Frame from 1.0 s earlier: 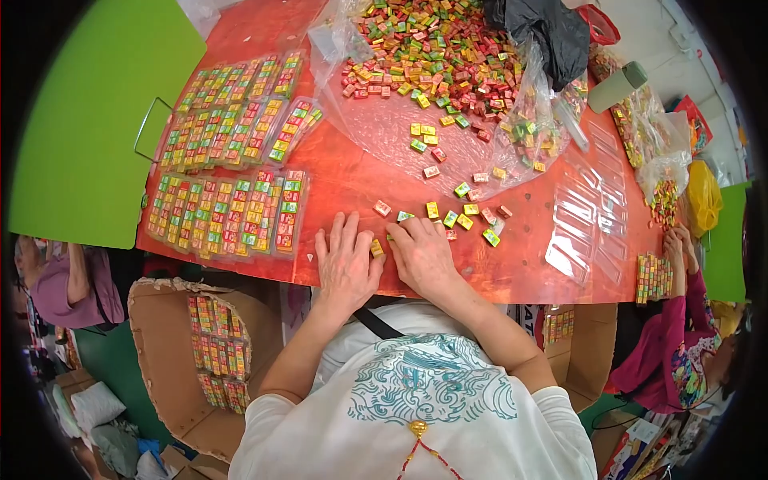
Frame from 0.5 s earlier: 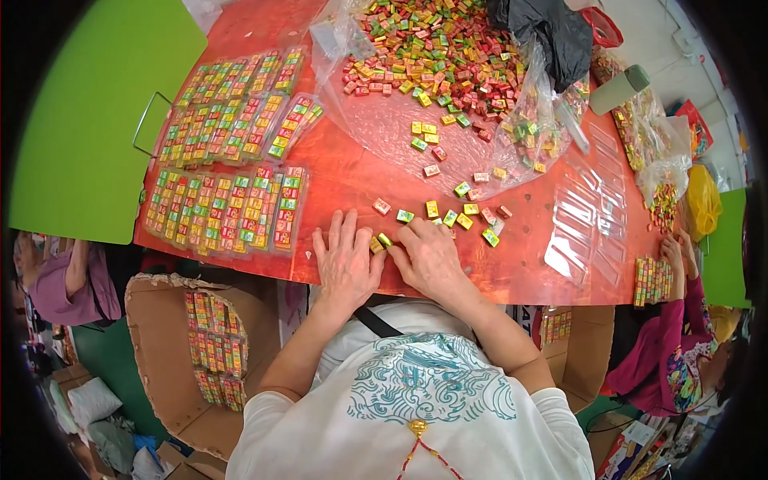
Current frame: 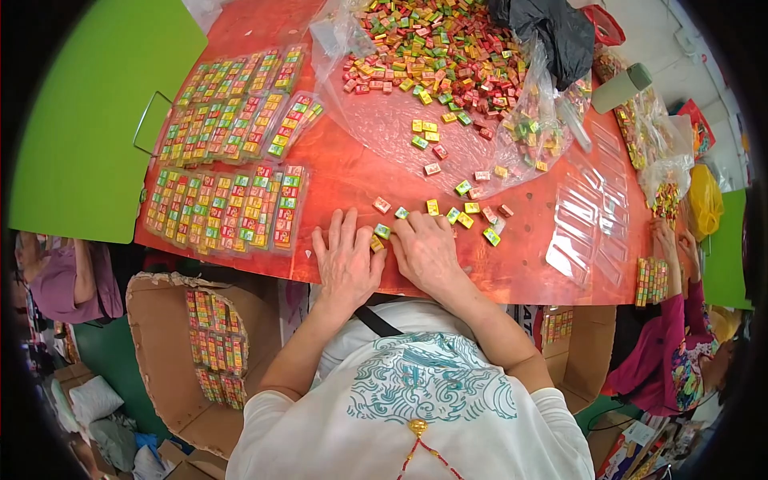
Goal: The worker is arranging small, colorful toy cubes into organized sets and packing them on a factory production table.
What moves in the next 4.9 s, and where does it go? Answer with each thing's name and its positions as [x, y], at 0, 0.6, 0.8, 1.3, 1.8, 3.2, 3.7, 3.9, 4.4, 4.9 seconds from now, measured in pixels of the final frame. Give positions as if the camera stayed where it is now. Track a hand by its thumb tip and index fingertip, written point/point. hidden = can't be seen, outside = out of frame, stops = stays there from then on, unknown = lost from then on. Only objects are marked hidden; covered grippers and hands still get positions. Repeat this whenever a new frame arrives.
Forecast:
red toy cube: [380, 205] [380, 205] [380, 205] [392, 233] hidden hidden hidden hidden hidden [379, 230]
green toy cube: [402, 214] [404, 218] [404, 219] [393, 224] [395, 226] hidden hidden hidden hidden [388, 224]
red toy cube: [431, 169] [431, 169] [431, 169] [431, 169] hidden [400, 216] [392, 225] [401, 217] stops
clear plastic tray: [568, 263] [568, 263] [568, 263] [568, 263] [568, 263] [568, 263] [568, 263] [568, 263] [574, 241] [558, 238]
left hand: [380, 251]/[366, 230] [378, 244]/[366, 222] [383, 243]/[368, 218] [390, 237]/[382, 212] [392, 235]/[388, 213] [396, 228]/[392, 204] [381, 227]/[378, 205] [383, 227]/[378, 202] [398, 234]/[389, 194] [447, 272]/[462, 240]
right hand: [394, 238]/[398, 234] [393, 225]/[388, 207] [408, 230]/[403, 208] [402, 232]/[401, 218] [412, 202]/[416, 198] [434, 207]/[435, 196] [474, 222]/[483, 202] [539, 250]/[556, 231] [552, 239]/[566, 222] [537, 250]/[550, 231]

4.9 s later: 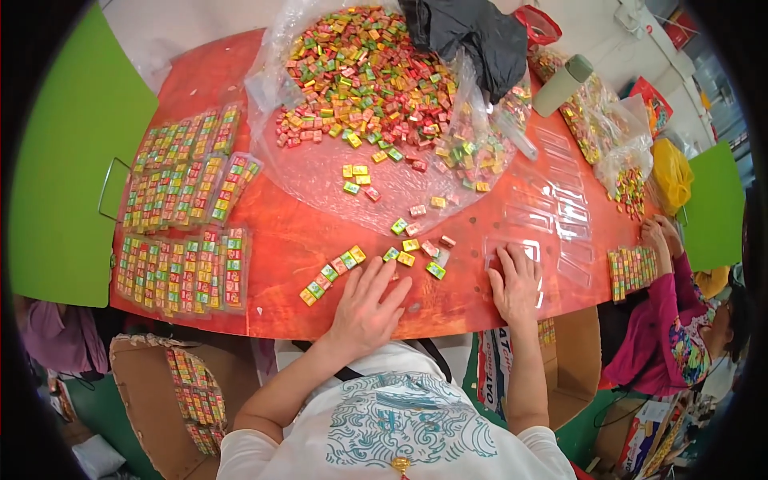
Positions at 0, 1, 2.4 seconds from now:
clear plastic tray: [512, 256] [487, 256] [503, 257]
left hand: [397, 312]/[406, 279] [343, 304]/[343, 270] [395, 263]/[399, 245]
right hand: [492, 272]/[502, 250] [476, 273]/[486, 247] [432, 255]/[424, 238]

